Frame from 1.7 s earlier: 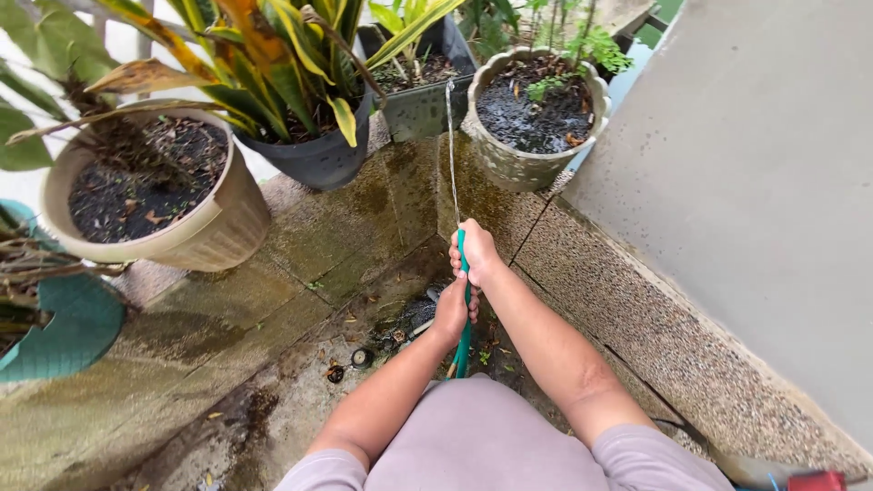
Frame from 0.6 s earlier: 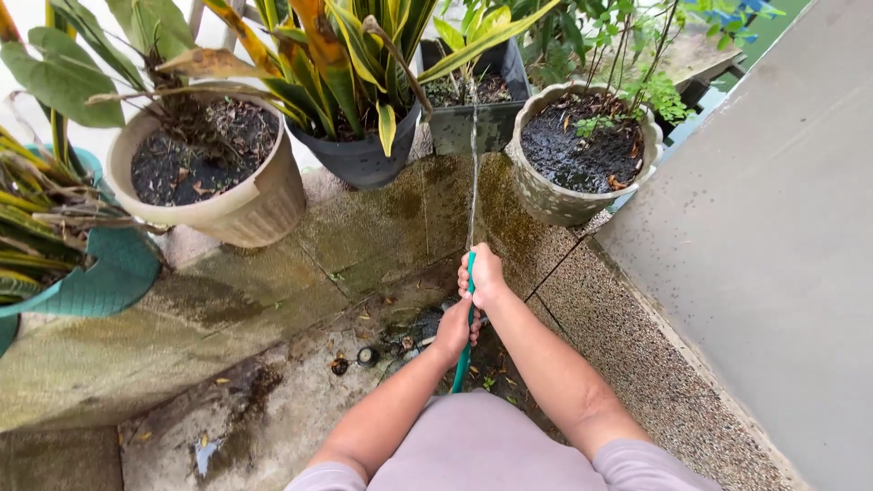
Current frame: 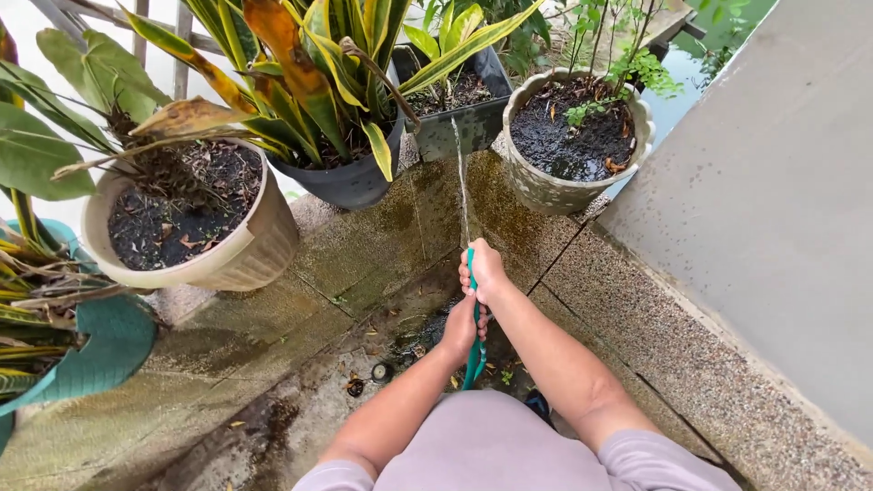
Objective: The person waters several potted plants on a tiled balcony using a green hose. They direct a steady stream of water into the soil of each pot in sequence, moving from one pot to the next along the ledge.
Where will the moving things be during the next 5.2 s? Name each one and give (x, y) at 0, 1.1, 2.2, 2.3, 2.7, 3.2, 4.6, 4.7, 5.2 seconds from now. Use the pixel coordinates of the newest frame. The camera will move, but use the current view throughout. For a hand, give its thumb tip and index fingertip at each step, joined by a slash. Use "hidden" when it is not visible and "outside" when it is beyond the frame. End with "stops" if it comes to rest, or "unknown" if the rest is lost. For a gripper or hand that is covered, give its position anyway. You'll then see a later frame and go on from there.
green garden hose: (476, 311) (505, 305) (507, 296) (508, 292) (508, 288) (500, 281) (503, 289) stops
left hand: (472, 290)/(484, 310) (495, 285)/(510, 302) (499, 275)/(515, 292) (498, 269)/(515, 287) (500, 265)/(514, 283) (491, 257)/(506, 274) (494, 280)/(510, 312) stops
right hand: (470, 242)/(464, 259) (490, 238)/(486, 256) (495, 226)/(490, 245) (497, 221)/(491, 239) (498, 215)/(492, 234) (486, 208)/(481, 227) (489, 218)/(487, 235) stops

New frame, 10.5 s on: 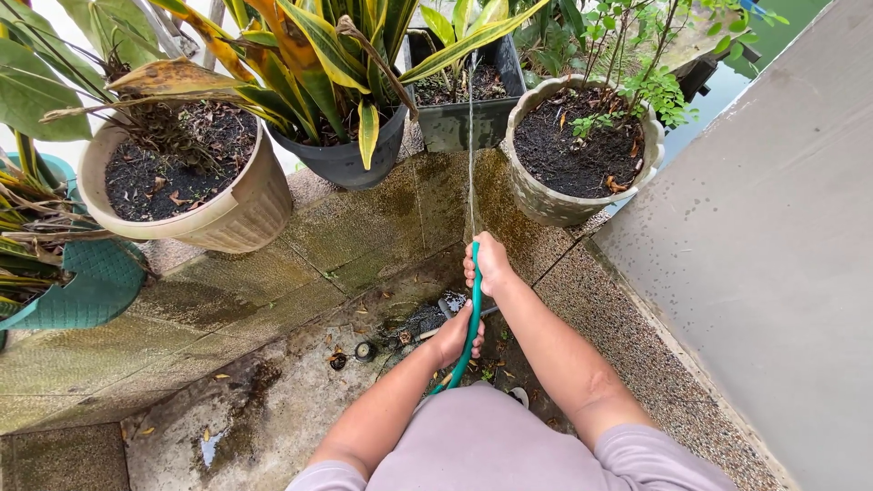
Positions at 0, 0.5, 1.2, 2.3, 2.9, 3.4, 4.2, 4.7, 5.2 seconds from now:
green garden hose: (476, 311) (477, 311) (472, 313) (474, 313) (495, 329) (459, 326) (451, 324) (444, 331) (474, 329)
left hand: (471, 298)/(484, 332) (471, 299)/(485, 333) (467, 300)/(481, 333) (468, 302)/(484, 333) (489, 316)/(506, 345) (454, 307)/(468, 336) (444, 311)/(459, 340) (439, 316)/(451, 349) (469, 315)/(483, 346)
right hand: (475, 236)/(468, 252) (474, 236)/(467, 253) (463, 238)/(458, 255) (467, 240)/(463, 256) (488, 250)/(483, 266) (463, 234)/(455, 249) (455, 239)/(444, 259) (452, 247)/(442, 266) (474, 248)/(467, 266)

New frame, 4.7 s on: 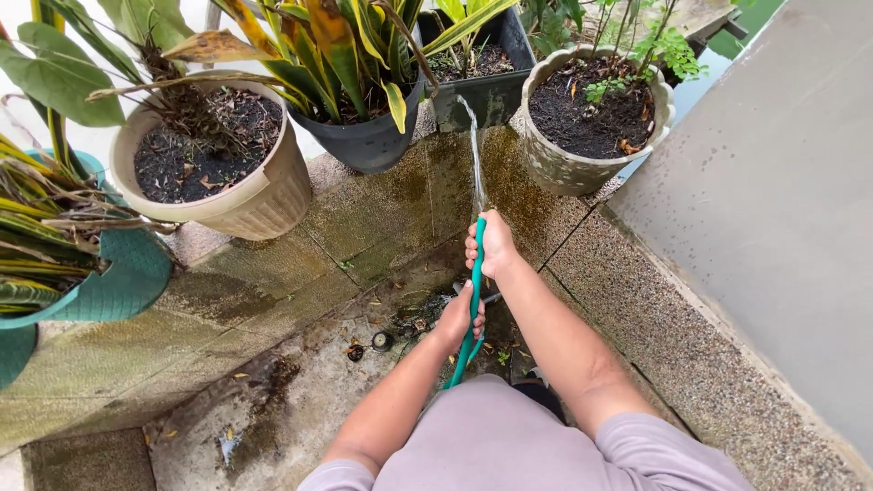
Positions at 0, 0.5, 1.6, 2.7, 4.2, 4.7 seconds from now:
green garden hose: (476, 293) (505, 290) (500, 292) (500, 291) (505, 293) (509, 292)
left hand: (471, 280)/(484, 311) (499, 278)/(514, 307) (494, 282)/(509, 310) (494, 281)/(510, 309) (499, 283)/(513, 312) (504, 282)/(516, 312)
right hand: (480, 213)/(472, 231) (501, 211)/(496, 229) (495, 215)/(489, 234) (495, 214)/(490, 233) (506, 218)/(499, 236) (514, 218)/(507, 235)

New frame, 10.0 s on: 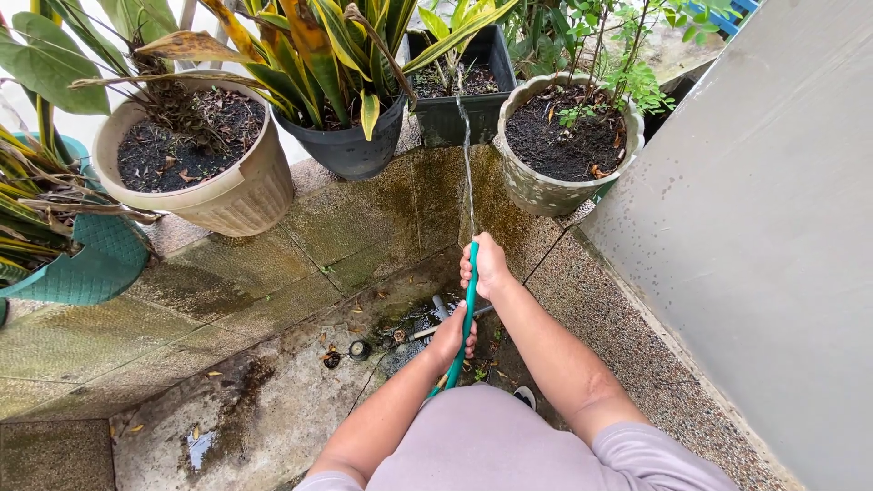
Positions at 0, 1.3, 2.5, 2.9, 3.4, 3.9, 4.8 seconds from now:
green garden hose: (469, 311) (471, 310) (464, 311) (465, 310) (462, 312) (463, 316) (452, 321)
left hand: (465, 300)/(476, 331) (468, 299)/(478, 330) (459, 300)/(470, 331) (460, 301)/(471, 331) (456, 301)/(468, 332) (458, 307)/(470, 337) (447, 311)/(457, 342)
right hand: (474, 236)/(466, 254) (477, 237)/(468, 253) (466, 238)/(459, 255) (470, 238)/(461, 255) (463, 238)/(456, 255) (468, 244)/(460, 260) (458, 248)/(450, 265)

